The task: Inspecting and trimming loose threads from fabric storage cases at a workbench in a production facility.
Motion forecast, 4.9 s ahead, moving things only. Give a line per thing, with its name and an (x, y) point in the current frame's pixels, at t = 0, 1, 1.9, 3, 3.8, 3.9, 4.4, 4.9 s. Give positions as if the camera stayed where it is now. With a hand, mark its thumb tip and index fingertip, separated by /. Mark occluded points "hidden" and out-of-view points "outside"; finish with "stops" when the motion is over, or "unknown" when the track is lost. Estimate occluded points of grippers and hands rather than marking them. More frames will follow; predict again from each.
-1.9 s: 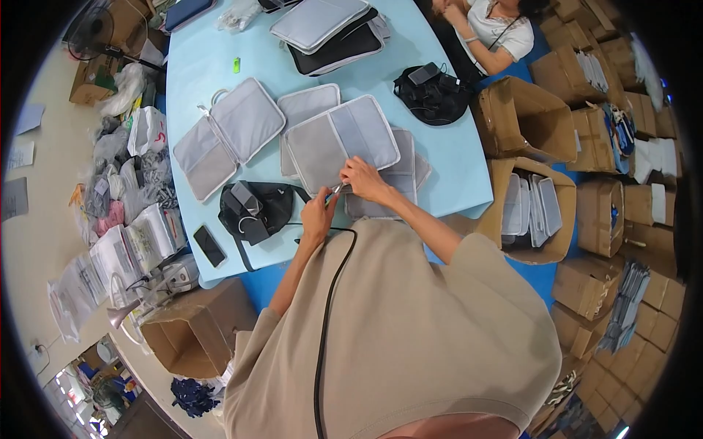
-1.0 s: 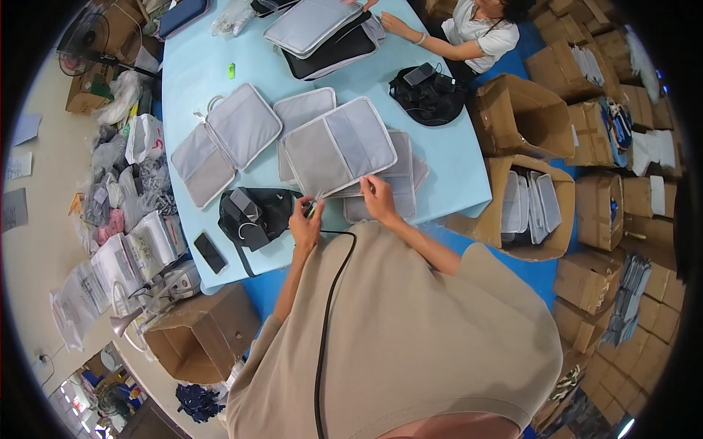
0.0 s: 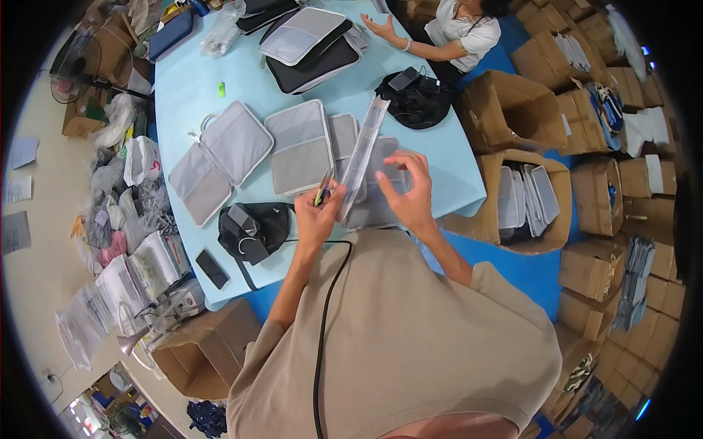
gray fabric storage case: (362, 160) (373, 176) (374, 178) (383, 182) (388, 180) stops
small thread snips: (323, 189) (337, 198) (351, 196) (353, 193) (356, 158) (363, 159) (374, 159) (362, 153)
left hand: (342, 189)/(339, 196) (342, 200)/(337, 189) (352, 203)/(352, 191) (368, 195)/(373, 192) (357, 158)/(353, 160) (369, 161)/(364, 157) (379, 165)/(368, 158) (372, 153)/(362, 154)
right hand: (383, 174)/(389, 163) (373, 192)/(370, 185) (374, 188)/(371, 182) (390, 160)/(391, 142) (397, 156)/(396, 153) stops

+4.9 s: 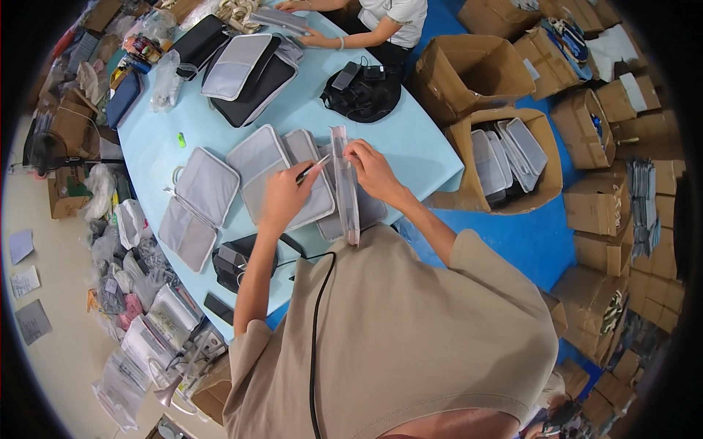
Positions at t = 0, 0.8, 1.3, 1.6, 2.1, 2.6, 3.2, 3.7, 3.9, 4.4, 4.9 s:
gray fabric storage case: (346, 184) (343, 186) (337, 170) (335, 185) (320, 181) (339, 188) stops
small thread snips: (311, 169) (321, 145) (286, 197) (299, 209) (288, 200) (302, 227) (299, 218) (304, 215) (304, 214) (301, 216) (303, 226)
left hand: (319, 167)/(313, 169) (336, 149)/(333, 162) (303, 188)/(303, 183) (324, 214)/(305, 200) (309, 196)/(310, 204) (308, 222)/(310, 223) (303, 222)/(295, 212) (305, 221)/(300, 212) (306, 220)/(300, 212) (304, 220)/(296, 214) (316, 223)/(316, 227)
right hand: (350, 159)/(350, 158) (341, 177)/(341, 173) (352, 175)/(347, 166) (342, 190)/(336, 188) (328, 190)/(329, 175) (318, 207)/(310, 197) (316, 203)/(312, 197) (313, 205)/(313, 201) (313, 204)/(314, 200) (329, 189)/(331, 186) (380, 190)/(380, 192)

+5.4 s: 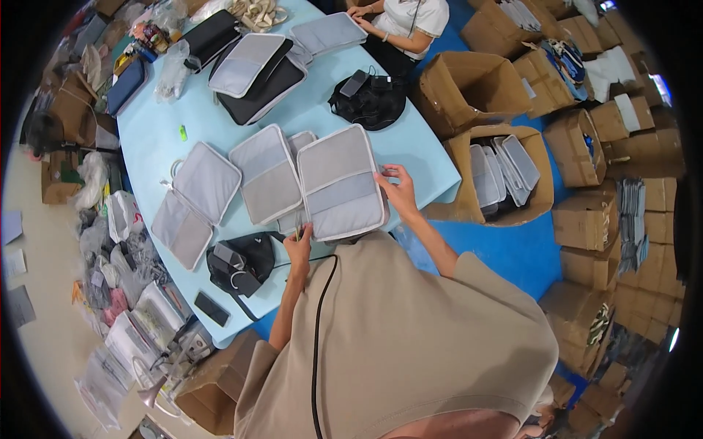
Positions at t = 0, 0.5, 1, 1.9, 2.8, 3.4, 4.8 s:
gray fabric storage case: (342, 183) (325, 157) (319, 190) (308, 152) (302, 173) (309, 213) (310, 187)
small thread snips: (298, 228) (269, 222) (260, 216) (240, 228) (223, 233) (222, 222) (258, 218)
left hand: (310, 224)/(311, 229) (283, 213)/(285, 216) (272, 216)/(279, 215) (261, 220)/(258, 211) (236, 218)/(234, 211) (240, 210)/(232, 197) (283, 210)/(278, 207)
right hand: (380, 173)/(381, 171) (375, 152)/(370, 152) (372, 151)/(367, 158) (361, 183)/(348, 166) (356, 204)/(344, 203) (341, 180)/(326, 172) (335, 179)/(338, 155)

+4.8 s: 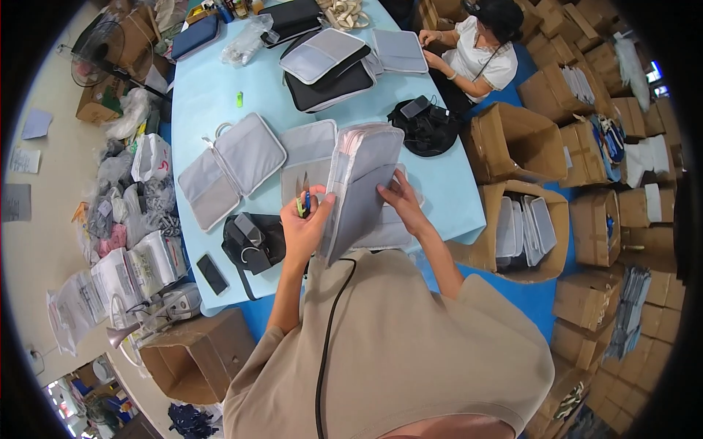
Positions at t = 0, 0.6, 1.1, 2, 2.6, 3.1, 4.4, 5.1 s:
gray fabric storage case: (359, 187) (372, 227) (360, 231) (350, 235) (358, 233) (356, 227) (356, 226) (358, 218)
small thread snips: (304, 198) (353, 216) (341, 217) (329, 235) (335, 234) (358, 233) (361, 231) (320, 219)
left hand: (331, 198)/(326, 194) (364, 221)/(360, 214) (354, 217)/(347, 214) (340, 233)/(331, 230) (348, 235)/(337, 228) (369, 235)/(354, 231) (370, 232)/(358, 231) (337, 210)/(333, 212)
right hand: (380, 187)/(388, 167) (398, 237)/(399, 234) (377, 223)/(375, 217) (376, 225)/(374, 223) (385, 223)/(381, 215) (384, 220)/(383, 218) (389, 221)/(385, 221) (389, 202)/(392, 197)

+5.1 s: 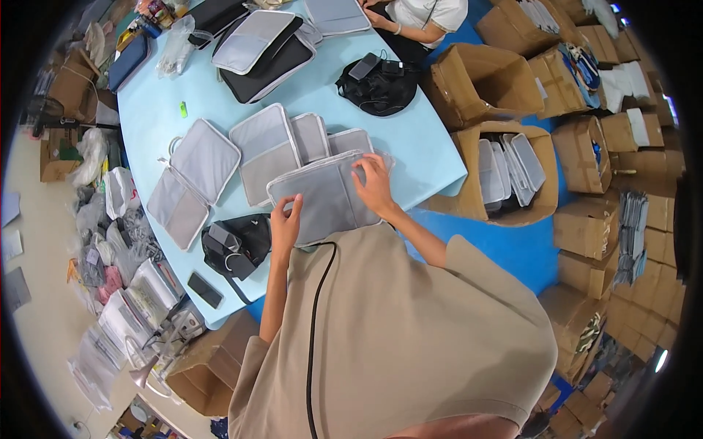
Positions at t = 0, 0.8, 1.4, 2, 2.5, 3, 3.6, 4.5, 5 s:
small thread snips: (287, 211) (294, 197) (309, 180) stops
left hand: (301, 197)/(299, 199) (309, 185)/(306, 189) (321, 171)/(319, 178) stops
right hand: (355, 174)/(357, 168) (341, 160)/(342, 157) (341, 163)/(346, 161) (339, 168)/(348, 167) (338, 167)/(347, 168) (339, 165)/(346, 167) (339, 167)/(347, 169) (340, 166)/(347, 170) (345, 170)/(348, 170)

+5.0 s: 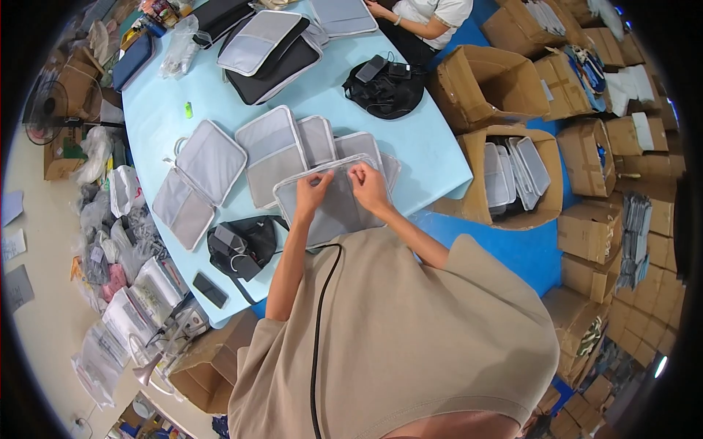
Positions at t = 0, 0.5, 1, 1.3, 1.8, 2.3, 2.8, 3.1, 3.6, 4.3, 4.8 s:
gray fabric storage case: (331, 203) (334, 200) (321, 181) (315, 176) (309, 181) (314, 180) (320, 160) (318, 157) (332, 158) (319, 155) (328, 160)
small thread snips: (316, 180) (272, 211) (246, 205) (231, 195) (242, 216) (250, 221) (271, 221) (272, 214) (309, 201) (281, 174) (277, 185)
left hand: (330, 172)/(329, 184) (284, 204)/(283, 208) (259, 196)/(258, 212) (237, 197)/(242, 210) (250, 211)/(260, 202) (259, 214)/(267, 209) (292, 209)/(285, 220) (296, 211)/(290, 213) (328, 201)/(315, 199) (304, 166)/(303, 176) (292, 174)/(292, 183)
right hand: (352, 175)/(354, 175) (388, 200)/(393, 201) (383, 158)/(389, 166) (377, 136)/(376, 148) (377, 136)/(364, 136) (374, 129)/(355, 127) (353, 156)/(338, 155) (345, 161)/(348, 158) (363, 140)/(350, 149) (319, 169)/(329, 175) (350, 174)/(361, 170)

